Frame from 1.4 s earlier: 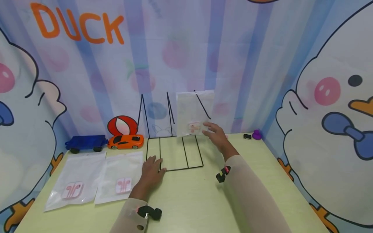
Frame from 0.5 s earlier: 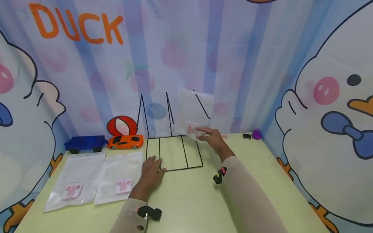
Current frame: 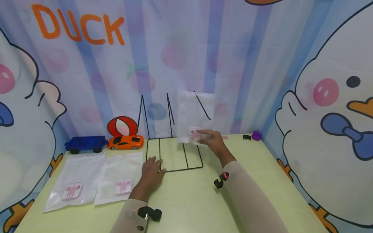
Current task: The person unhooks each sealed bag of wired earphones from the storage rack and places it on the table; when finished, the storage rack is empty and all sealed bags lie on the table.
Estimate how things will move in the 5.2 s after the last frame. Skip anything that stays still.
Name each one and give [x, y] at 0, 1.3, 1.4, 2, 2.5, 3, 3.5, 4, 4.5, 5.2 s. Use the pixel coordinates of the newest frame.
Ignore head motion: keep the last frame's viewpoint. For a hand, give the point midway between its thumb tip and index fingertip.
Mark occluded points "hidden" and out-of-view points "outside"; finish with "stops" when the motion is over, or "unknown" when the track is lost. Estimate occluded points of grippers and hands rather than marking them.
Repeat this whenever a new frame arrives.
white sealed bag with pink earphones: [196, 118] [201, 132] [202, 133] [205, 139] [206, 143] [208, 146] [208, 150] [210, 151] [218, 152] [222, 157]
right hand: [196, 134] [204, 149] [205, 150] [208, 155] [209, 159] [210, 163] [211, 167] [214, 162] [220, 160] [225, 162]

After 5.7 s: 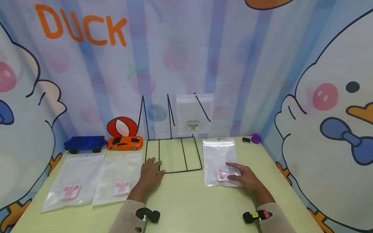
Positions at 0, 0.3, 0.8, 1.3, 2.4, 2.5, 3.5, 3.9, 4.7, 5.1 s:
right hand: [223, 166] [225, 165] [223, 169] [223, 170] [225, 168] [226, 166] [217, 145] [212, 138] [207, 133] [204, 129]

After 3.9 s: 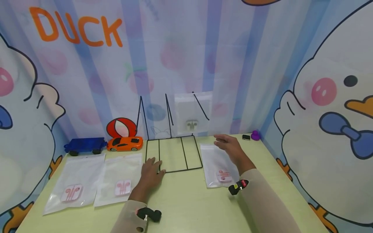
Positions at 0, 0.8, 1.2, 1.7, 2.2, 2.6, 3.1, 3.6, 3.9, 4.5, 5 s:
white sealed bag with dark earphones: [194, 114] [194, 114] [194, 114] [194, 114] [192, 114] [195, 115] [195, 116] [198, 120] [198, 122] [202, 128] [204, 133]
right hand: [212, 137] [206, 131] [203, 127] [202, 125] [199, 127] [196, 131] [195, 133] [199, 135] [200, 137] [204, 143] [207, 148]

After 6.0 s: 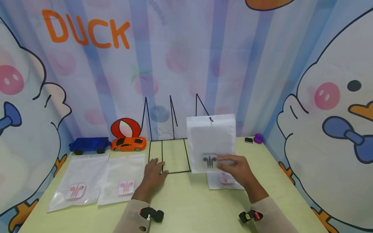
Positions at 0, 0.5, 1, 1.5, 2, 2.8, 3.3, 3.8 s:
white sealed bag with dark earphones: [212, 144] [214, 147] [215, 152] [221, 152] [227, 159] [248, 163] [256, 165] [258, 167]
right hand: [214, 160] [216, 163] [218, 168] [223, 164] [230, 165] [248, 167] [256, 168] [258, 168]

